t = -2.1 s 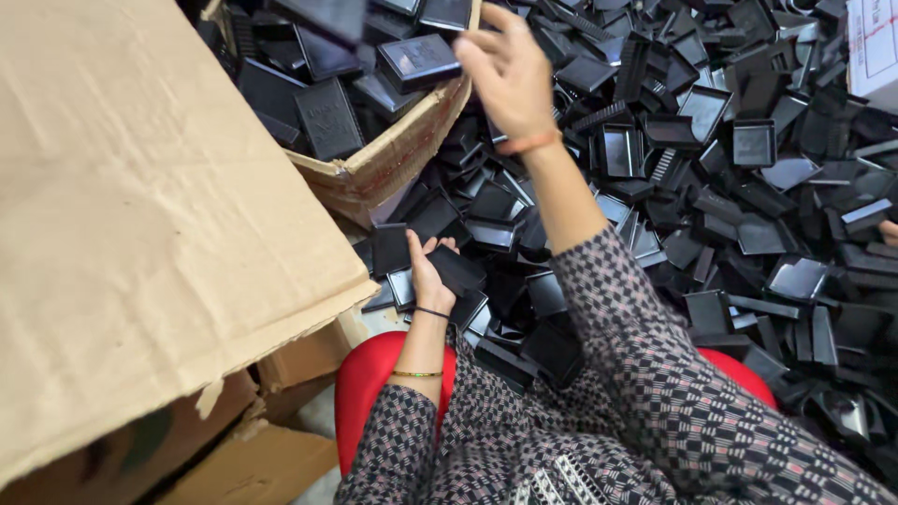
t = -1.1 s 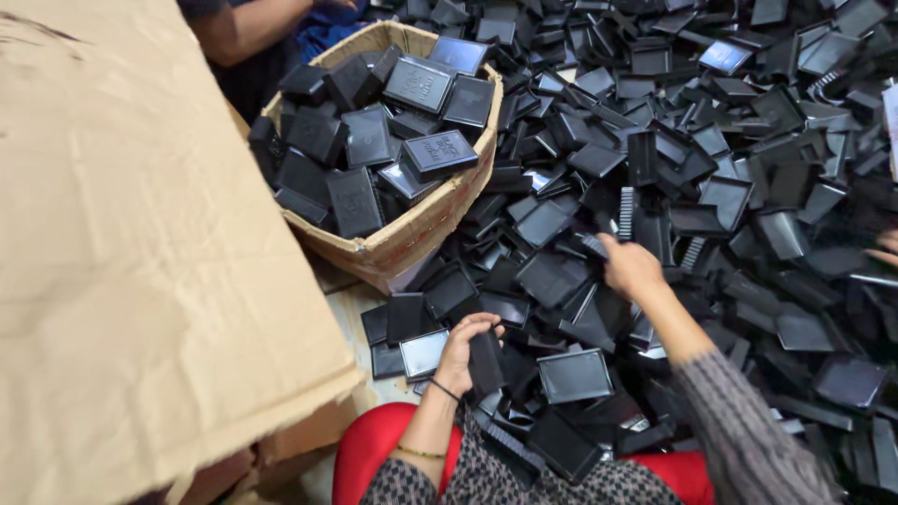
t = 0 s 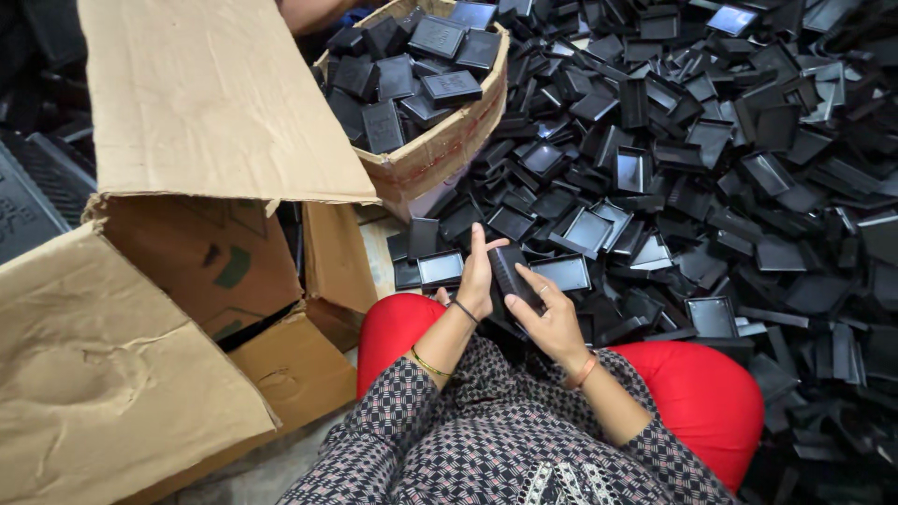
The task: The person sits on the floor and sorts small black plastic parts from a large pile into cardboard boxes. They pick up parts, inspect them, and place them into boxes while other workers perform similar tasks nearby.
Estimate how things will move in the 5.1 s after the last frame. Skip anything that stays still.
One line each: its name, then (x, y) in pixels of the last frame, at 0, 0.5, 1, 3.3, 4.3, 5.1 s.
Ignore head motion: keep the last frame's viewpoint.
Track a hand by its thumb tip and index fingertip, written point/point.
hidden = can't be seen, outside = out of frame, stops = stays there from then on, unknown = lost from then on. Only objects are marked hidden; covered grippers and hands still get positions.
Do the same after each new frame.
left hand: (475, 228)/(512, 243) (486, 224)/(519, 237) (498, 223)/(532, 247) outside/(784, 489) (474, 355)/(455, 326) (483, 298)/(490, 286)
right hand: (511, 301)/(520, 267) (516, 298)/(524, 267) (513, 306)/(524, 273) (611, 321)/(619, 310) (675, 357)/(711, 347) (654, 298)/(677, 272)

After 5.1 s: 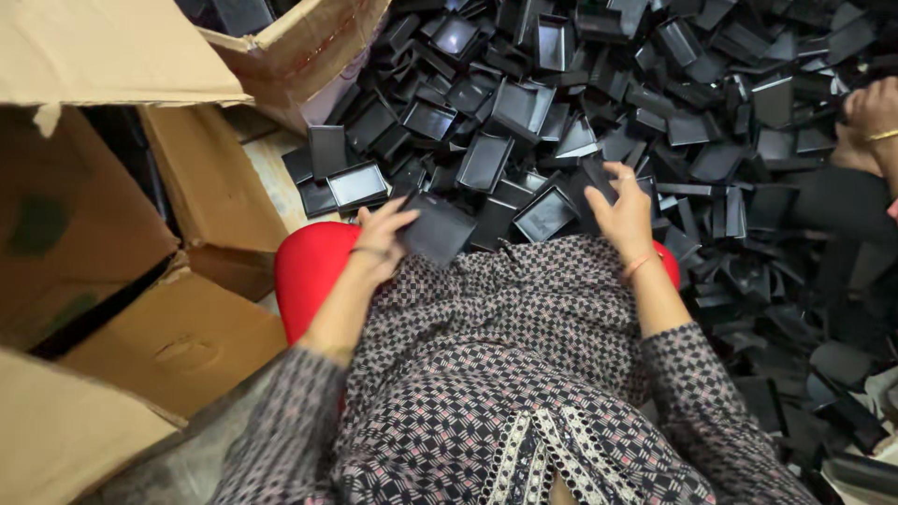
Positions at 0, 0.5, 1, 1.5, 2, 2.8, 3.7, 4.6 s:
black plastic case: (438, 229) (392, 264) (405, 239) (429, 221) (428, 192) (447, 226) hidden hidden
black plastic lid: hidden hidden (476, 189) (449, 207) hidden hidden hidden hidden
left hand: (411, 213)/(416, 198) (368, 230)/(370, 209) (385, 209)/(402, 187) (382, 178)/(420, 178) (435, 178)/(423, 160) (428, 197)/(427, 210) outside/(241, 8) (414, 169)/(413, 152)
right hand: (586, 188)/(607, 158) (403, 258)/(409, 247) (497, 183)/(484, 175) (442, 233)/(458, 186) (433, 234)/(444, 189) (472, 224)/(461, 219) (538, 203)/(544, 192) (465, 231)/(472, 232)

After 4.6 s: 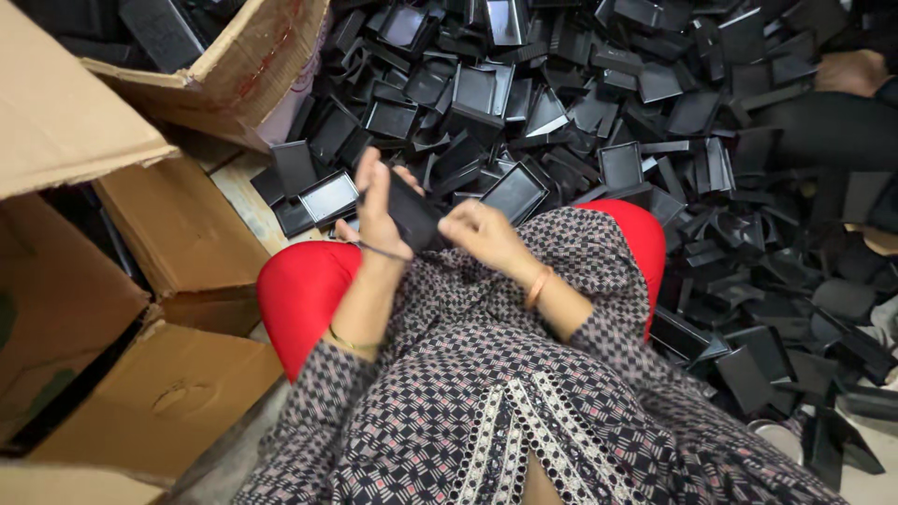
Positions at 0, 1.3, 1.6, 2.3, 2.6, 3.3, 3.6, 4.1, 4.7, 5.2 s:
black plastic case: (414, 213) (419, 226) (400, 207) (396, 220) (416, 230) (414, 233) (415, 234) (412, 239) (399, 248) (400, 249)
left hand: (383, 173)/(381, 155) (420, 195)/(429, 192) (366, 173)/(409, 171) (342, 171)/(381, 190) (399, 179)/(397, 203) (387, 185)/(379, 212) (389, 188)/(382, 212) (390, 189)/(380, 217) (393, 206)/(379, 222) (397, 211)/(378, 226)
right hand: (446, 226)/(454, 225) (448, 203)/(441, 194) (424, 222)/(426, 193) (407, 271)/(412, 213) (423, 253)/(423, 228) (430, 244)/(427, 222) (431, 244)/(429, 223) (427, 247)/(425, 227) (423, 256)/(418, 232) (423, 260)/(418, 238)

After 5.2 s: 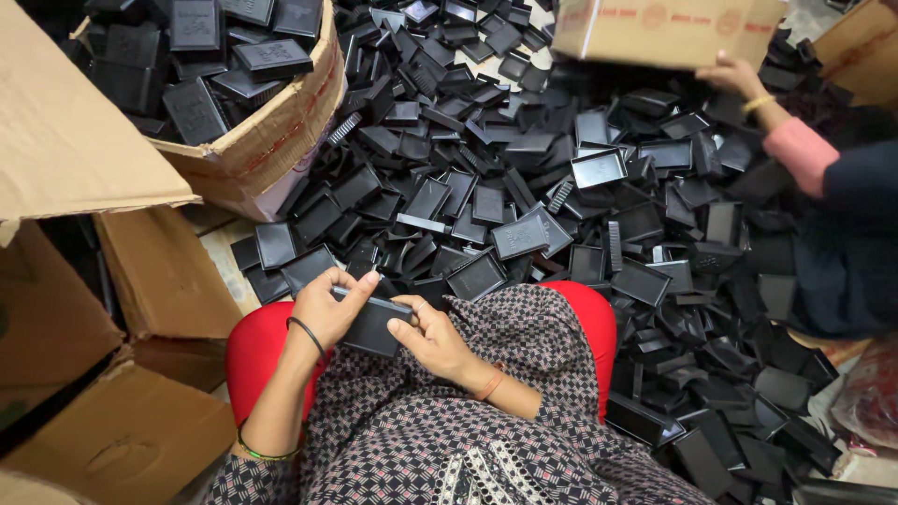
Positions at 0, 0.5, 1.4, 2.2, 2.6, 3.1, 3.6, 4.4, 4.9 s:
black plastic case: (372, 323) (373, 333) (391, 327) (460, 363) stops
left hand: (373, 279)/(353, 293) (373, 285)/(358, 300) (381, 292)/(363, 306) (362, 192)/(366, 207) (355, 206)/(360, 219) (403, 282)/(403, 290) (384, 242)/(391, 253) (380, 237)/(388, 249) (377, 261)/(383, 273)
right hand: (392, 326)/(390, 306) (392, 340)/(387, 314) (398, 335)/(400, 311) (466, 289)/(470, 264) (450, 129)/(462, 119) (353, 84)/(349, 55) (442, 152)/(432, 129) (461, 117)/(464, 110) (444, 100)/(462, 69)

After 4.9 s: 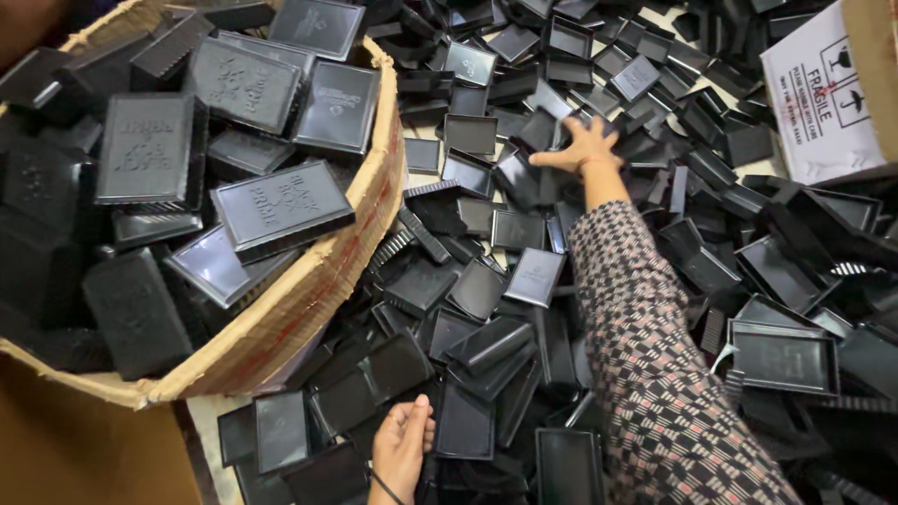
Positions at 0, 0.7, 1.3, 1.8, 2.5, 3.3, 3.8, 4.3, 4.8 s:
black plastic lid: hidden hidden hidden hidden (422, 161) (422, 161) (471, 178) outside hidden
left hand: (420, 402)/(428, 415) (435, 371)/(441, 386) (445, 416)/(450, 426) (433, 412)/(446, 426) (440, 388)/(452, 402) (452, 469)/(458, 471) (443, 404)/(450, 423) (440, 360)/(445, 374) (445, 376)/(452, 389)
right hand: (530, 168)/(557, 122) (598, 403)/(576, 356) (455, 144)/(488, 111) (473, 171)/(488, 152) (582, 429)/(565, 425) (424, 183)/(458, 145) (484, 211)/(497, 156) outside/(551, 491) (424, 232)/(443, 157)

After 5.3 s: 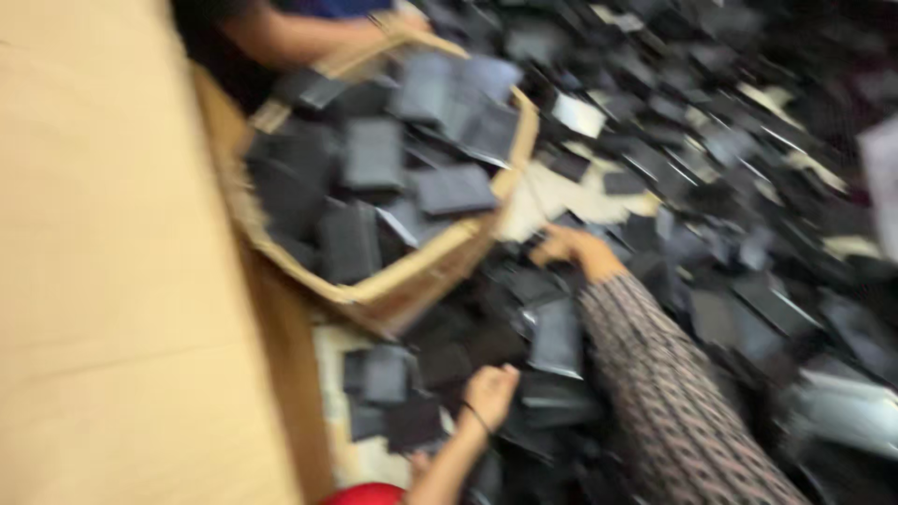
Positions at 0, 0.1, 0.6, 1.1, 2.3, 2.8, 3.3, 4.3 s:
black plastic case: hidden hidden (589, 309) (561, 412) (534, 476) outside outside outside
left hand: (514, 366)/(509, 386) (517, 352)/(506, 380) (501, 346)/(495, 347) (535, 416)/(521, 377) (469, 423)/(524, 414) outside/(497, 478) outside/(454, 488) outside
right hand: (521, 263)/(521, 225) (518, 266)/(519, 229) (583, 339)/(581, 288) (542, 395)/(567, 347) (519, 499)/(547, 467) outside outside outside

